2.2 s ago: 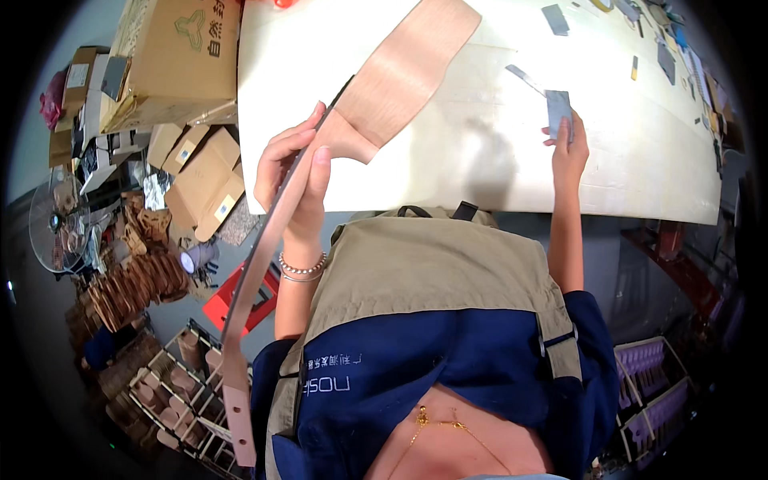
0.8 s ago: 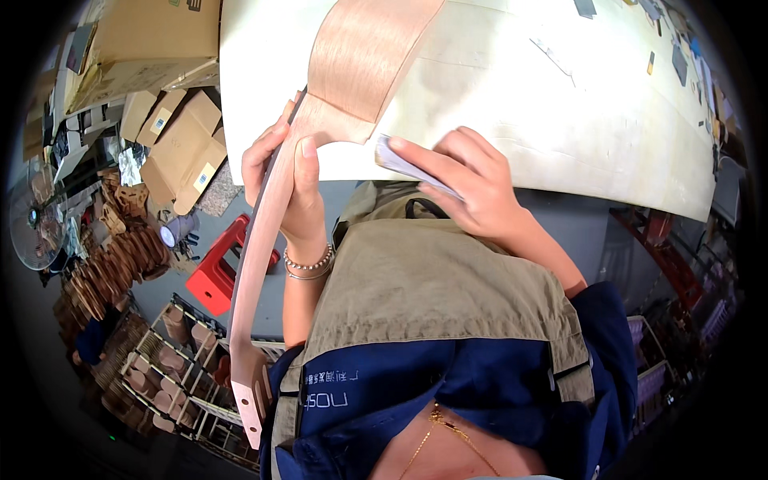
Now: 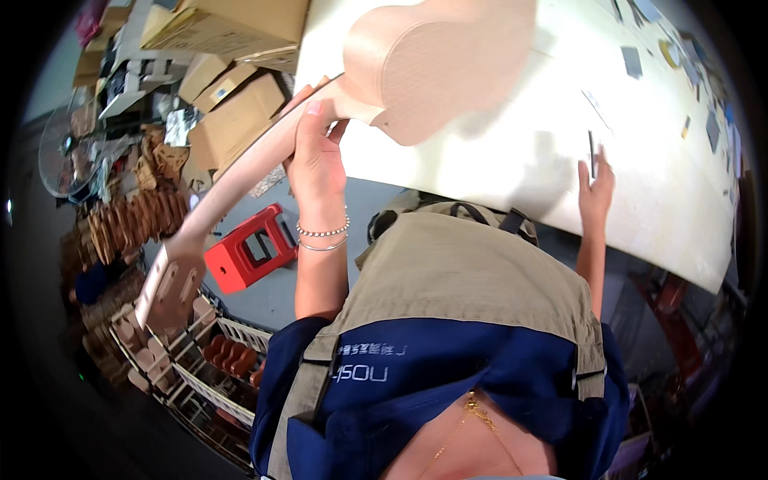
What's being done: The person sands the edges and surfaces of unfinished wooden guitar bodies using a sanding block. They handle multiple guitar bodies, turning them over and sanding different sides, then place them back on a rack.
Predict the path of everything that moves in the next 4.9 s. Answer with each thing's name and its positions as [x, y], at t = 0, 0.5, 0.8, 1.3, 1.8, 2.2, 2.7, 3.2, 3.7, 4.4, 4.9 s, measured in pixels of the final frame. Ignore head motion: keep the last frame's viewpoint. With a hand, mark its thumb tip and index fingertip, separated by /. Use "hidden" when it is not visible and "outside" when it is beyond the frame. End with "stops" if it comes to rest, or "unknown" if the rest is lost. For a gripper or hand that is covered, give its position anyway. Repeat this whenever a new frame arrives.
unfinished wooden ukulele: [402, 78] [468, 116] [467, 107] [469, 31] [453, 116] [441, 114] [428, 104] [429, 113] stops
gray sanding block: [593, 156] [594, 154] [595, 153] [597, 151] [602, 152] [573, 130] [514, 79] [471, 58] [463, 59] [451, 49] [458, 55]
left hand: [315, 106]/[310, 86] [333, 77]/[353, 73] [328, 78]/[346, 72] outside [503, 90]/[495, 76] [478, 89]/[488, 77] [438, 61]/[461, 58] [482, 54]/[492, 70] [482, 57]/[497, 74] [481, 58]/[495, 75] [483, 63]/[497, 78]
right hand: [583, 165]/[598, 152] [635, 142]/[603, 115] [631, 139]/[605, 111] [547, 153]/[567, 122] [597, 159]/[611, 154] [568, 131]/[578, 122] [508, 79]/[515, 73] [474, 82]/[462, 58] [472, 86]/[451, 63] [463, 76]/[440, 58] [468, 80]/[447, 61]

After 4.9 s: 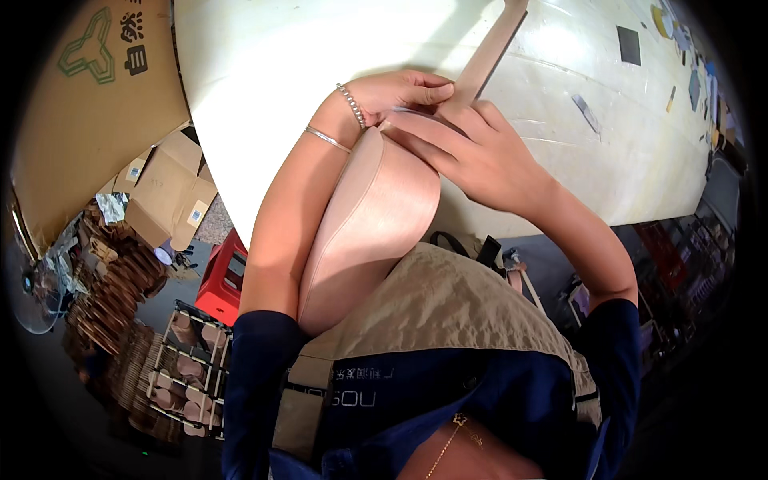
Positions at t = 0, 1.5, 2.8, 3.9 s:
unfinished wooden ukulele: [394, 186] [464, 249] [498, 246] [515, 262]
gray sanding block: [420, 120] hidden [597, 109] [597, 109]
left hand: [447, 94]/[463, 100] outside/[159, 471] [423, 475]/[430, 448] outside/[283, 472]
right hand: [438, 152]/[404, 129] [567, 201]/[551, 150] [602, 182]/[578, 138] [576, 203]/[558, 179]

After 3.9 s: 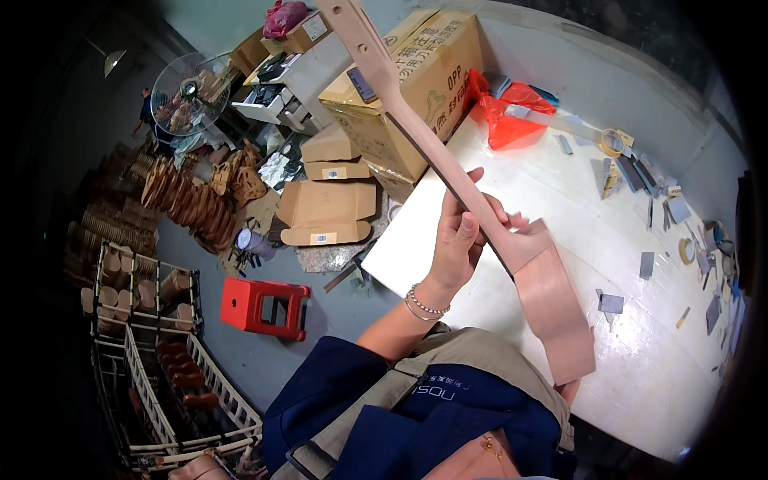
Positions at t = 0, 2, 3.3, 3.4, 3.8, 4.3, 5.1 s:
unfinished wooden ukulele: [538, 276] [525, 277] [538, 262] stops
left hand: [462, 213]/[478, 173] [533, 231]/[536, 216] [387, 103]/[371, 89] [382, 102]/[366, 88] [377, 101]/[362, 88] [370, 99]/[365, 88] [381, 102]/[371, 91]
right hand: [579, 341]/[571, 329] [604, 284]/[602, 263] [642, 308]/[641, 292] [643, 308]/[641, 292] [646, 305]/[641, 286] stops

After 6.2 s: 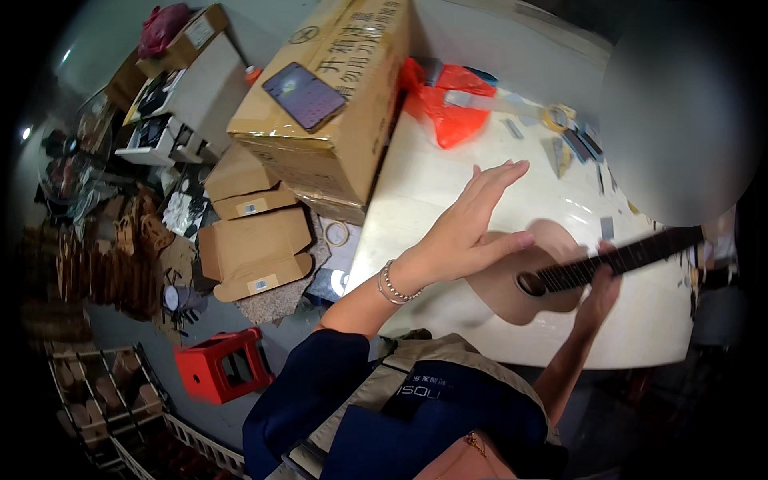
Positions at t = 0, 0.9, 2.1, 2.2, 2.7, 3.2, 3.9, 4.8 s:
unfinished wooden ukulele: [550, 276] [561, 420] outside outside outside outside outside hidden
left hand: [528, 242]/[525, 170] [608, 419]/[622, 414] outside outside outside outside/[580, 479] outside/[584, 479] unknown
right hand: [610, 263]/[604, 246] [548, 434]/[547, 415] outside outside outside unknown

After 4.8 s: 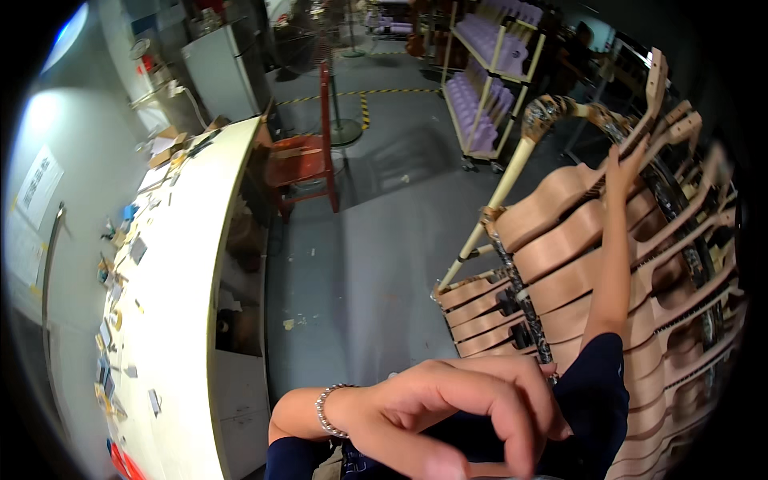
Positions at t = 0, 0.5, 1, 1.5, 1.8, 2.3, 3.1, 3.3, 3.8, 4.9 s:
unfinished wooden ukulele: [564, 192] [494, 203] [272, 323] [171, 431] [188, 449] [199, 450] [183, 466] [196, 465] [192, 475] [214, 479]
left hand: outside/[502, 475] outside unknown
right hand: [615, 142]/[645, 134] [514, 132]/[530, 108] [180, 334]/[159, 291] [146, 471]/[111, 462] [166, 464]/[137, 456] [157, 392]/[165, 399] unknown

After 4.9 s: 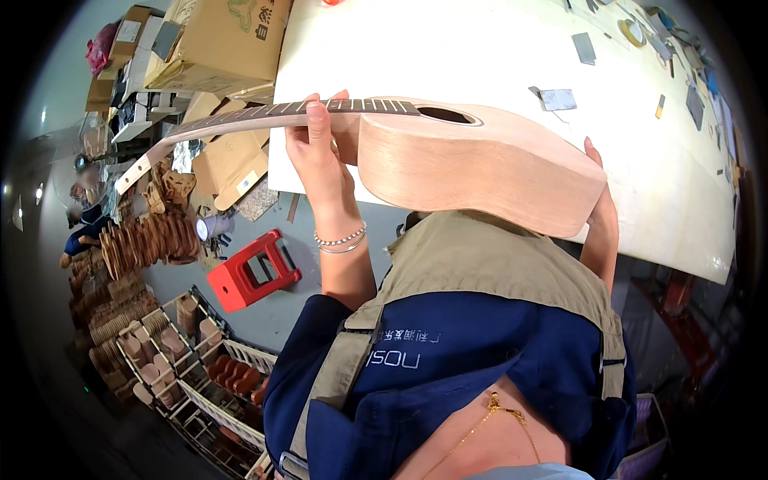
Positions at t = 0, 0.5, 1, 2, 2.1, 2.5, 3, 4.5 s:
unfinished wooden ukulele: [414, 150] [442, 92] [467, 98] [498, 102] [490, 87] [460, 45] [433, 43] [545, 33]
gray sanding block: [558, 100] [558, 100] [558, 100] [558, 100] [553, 97] [562, 93] [567, 70] [470, 62]
left hand: [311, 105]/[312, 95] [355, 115]/[298, 55] [382, 133]/[326, 48] [330, 76]/[327, 12] [348, 69]/[344, 2] outside outside outside
right hand: [588, 139]/[564, 141] [523, 149]/[542, 116] [517, 159]/[531, 129] [534, 142]/[531, 124] [560, 108]/[557, 97] [562, 96]/[569, 90] [543, 92]/[557, 44] [484, 117]/[480, 91]

